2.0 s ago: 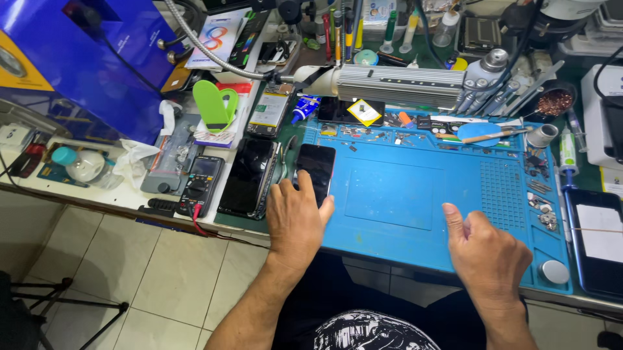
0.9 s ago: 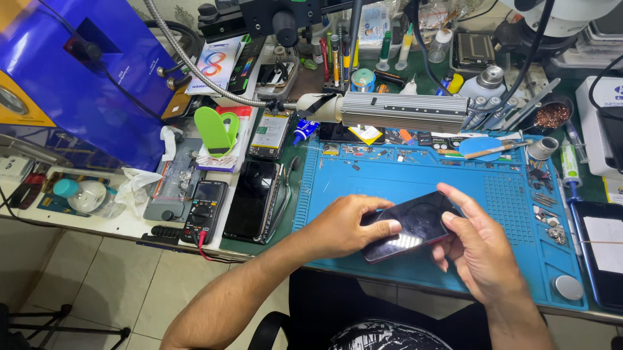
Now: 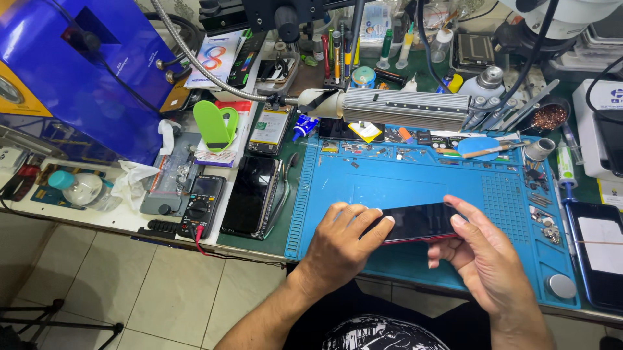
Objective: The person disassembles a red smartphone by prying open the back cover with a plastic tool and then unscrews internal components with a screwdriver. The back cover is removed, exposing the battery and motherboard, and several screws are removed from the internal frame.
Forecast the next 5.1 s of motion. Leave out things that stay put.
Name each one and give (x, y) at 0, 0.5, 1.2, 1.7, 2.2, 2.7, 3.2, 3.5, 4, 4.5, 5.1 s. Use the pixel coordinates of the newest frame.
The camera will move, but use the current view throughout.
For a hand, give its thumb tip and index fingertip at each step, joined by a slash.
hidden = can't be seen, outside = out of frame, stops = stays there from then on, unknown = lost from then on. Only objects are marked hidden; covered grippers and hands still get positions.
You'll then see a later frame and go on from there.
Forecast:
left hand: (377, 222)/(389, 221) (378, 227)/(387, 223) (363, 225)/(374, 225) (375, 225)/(377, 215) (379, 226)/(375, 206) (370, 222)/(371, 201) (368, 221)/(372, 206) (378, 230)/(368, 212) (365, 222)/(357, 185) (367, 224)/(371, 207) (368, 226)/(372, 207)
right hand: (456, 221)/(445, 198) (453, 220)/(434, 214) (454, 224)/(433, 220) (441, 233)/(431, 220) (451, 225)/(430, 220) (453, 225)/(430, 218) (456, 229)/(451, 217) (458, 220)/(445, 223) (440, 236)/(441, 203) (440, 238)/(435, 221) (443, 234)/(434, 220)

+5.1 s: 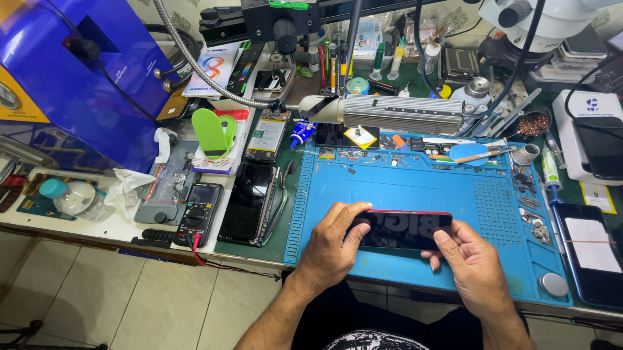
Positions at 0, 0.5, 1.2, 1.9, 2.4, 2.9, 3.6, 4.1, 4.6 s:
red smartphone: (400, 229) (405, 227) (404, 227) (405, 225) (406, 225) (411, 221) (408, 220) (416, 224) (413, 220)
left hand: (365, 227)/(369, 208) (387, 257)/(382, 216) (387, 253)/(376, 217) (387, 253)/(382, 215) (394, 248)/(383, 213) (394, 229)/(387, 211) (382, 222)/(382, 193) (384, 223)/(388, 217) (383, 220)/(385, 214)
right hand: (438, 234)/(428, 221) (449, 233)/(452, 201) (450, 232)/(448, 202) (453, 230)/(449, 198) (455, 228)/(445, 205) (464, 219)/(438, 211) (446, 239)/(452, 204) (464, 192)/(455, 182) (409, 164)/(409, 166)

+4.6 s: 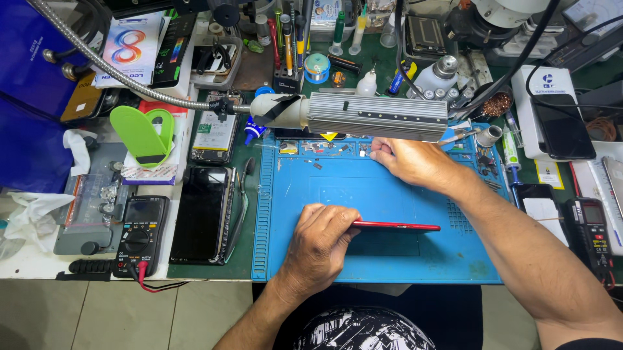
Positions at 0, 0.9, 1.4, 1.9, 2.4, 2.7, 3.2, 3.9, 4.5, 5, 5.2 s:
SIM ejector pin: hidden hidden (435, 177) (439, 224) (434, 230) (437, 230) (434, 231) (435, 232) (431, 226) (432, 224) (416, 197)
left hand: (356, 227)/(358, 221) (359, 227)/(360, 220) (365, 231)/(367, 223) (366, 231)/(369, 225) (367, 233)/(370, 227) (367, 236)/(370, 229) (367, 236)/(372, 229) (369, 237)/(373, 230) (369, 234)/(374, 227) (369, 234)/(375, 226) (367, 236)/(367, 230)
right hand: (376, 155)/(376, 155) (375, 150)/(381, 156) (443, 191)/(437, 170) (443, 225)/(448, 216) (436, 232)/(440, 228) (441, 230)/(444, 228) (436, 232)/(439, 230) (437, 235)/(436, 237) (435, 228)/(429, 232) (439, 227)/(432, 229) (418, 205)/(419, 199)

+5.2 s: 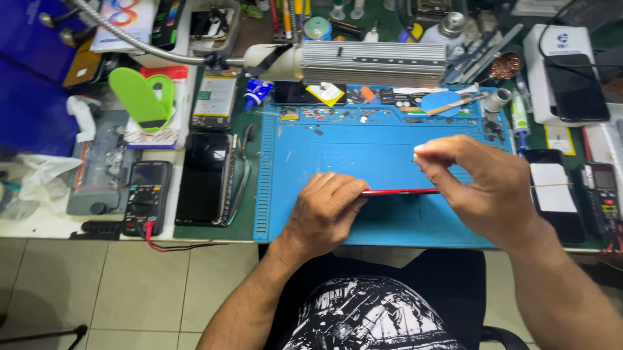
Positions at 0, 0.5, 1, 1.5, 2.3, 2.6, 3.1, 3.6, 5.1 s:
red smartphone: (391, 192) (376, 198) (387, 195) (400, 186) (395, 216) (394, 218) (394, 220) (394, 219) (398, 207)
SIM ejector pin: (416, 153) (401, 128) (391, 111) (384, 113) stops
SIM card tray: hidden hidden hidden hidden hidden hidden (386, 175) (383, 175) (365, 130)
left hand: (366, 196)/(366, 190) (358, 200)/(362, 193) (363, 199)/(366, 191) (374, 192)/(377, 186) (395, 176)/(393, 180) (390, 180)/(383, 187) (381, 172)/(382, 174) (379, 171)/(384, 176) (359, 123)/(360, 123)
right hand: (418, 161)/(419, 154) (272, 133)/(273, 131) (396, 105)/(393, 110) (416, 190)/(415, 167) (409, 189)/(405, 170) (402, 188)/(397, 170) (402, 189)/(397, 170) (402, 189)/(395, 171) (419, 182)/(413, 164)

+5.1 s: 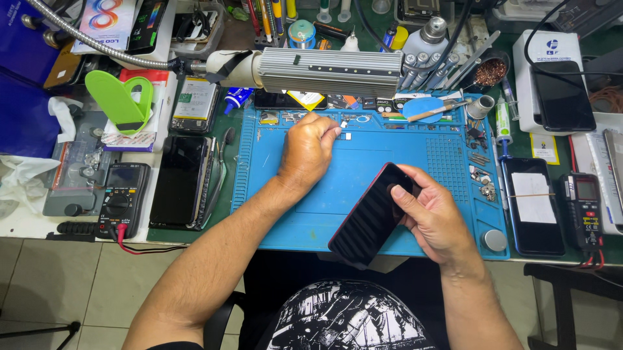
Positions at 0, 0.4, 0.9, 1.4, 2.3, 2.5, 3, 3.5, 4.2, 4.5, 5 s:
red smartphone: (375, 215) (376, 186) (372, 187) (366, 190) (366, 191) (365, 191) (363, 194) (364, 193) (371, 198) (371, 201) (373, 205)
left hand: (337, 129)/(339, 129) (376, 163)/(383, 161) (377, 160)/(386, 159) (371, 167)/(378, 173) (368, 170)/(372, 176) (366, 170)/(372, 176) (360, 174)/(370, 178) (360, 179)/(364, 196) (375, 187)/(362, 209) (379, 190)/(366, 212) (378, 196)/(365, 217)
right hand: (396, 190)/(391, 172) (408, 157)/(399, 140) (400, 145)/(389, 126) (397, 148)/(385, 131) (379, 152)/(380, 128) (380, 153)/(378, 131) (385, 152)/(372, 139) (371, 176)/(373, 144) (378, 185)/(380, 157) (386, 181)/(383, 161) (395, 180)/(385, 168)

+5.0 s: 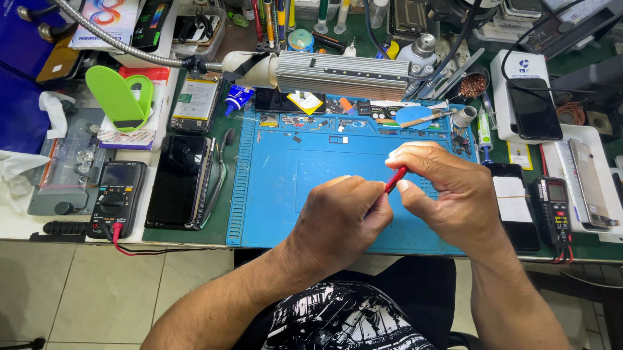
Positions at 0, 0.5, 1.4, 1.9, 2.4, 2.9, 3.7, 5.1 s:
red smartphone: (378, 200) (378, 205) (377, 194) (376, 193) (375, 192) (376, 190) (410, 198) (410, 199)
left hand: (382, 192)/(370, 212) (384, 196)/(375, 215) (379, 186)/(377, 197) (369, 196)/(376, 195) (368, 200)/(370, 206) (354, 225)/(359, 226) (379, 140)/(370, 139) (423, 117)/(419, 120)
right hand: (398, 177)/(389, 166) (397, 184)/(388, 171) (385, 186)/(387, 157) (385, 178)/(388, 150) (384, 178)/(387, 148) (386, 176)/(390, 149) (432, 190)/(441, 171) (432, 189)/(443, 170)

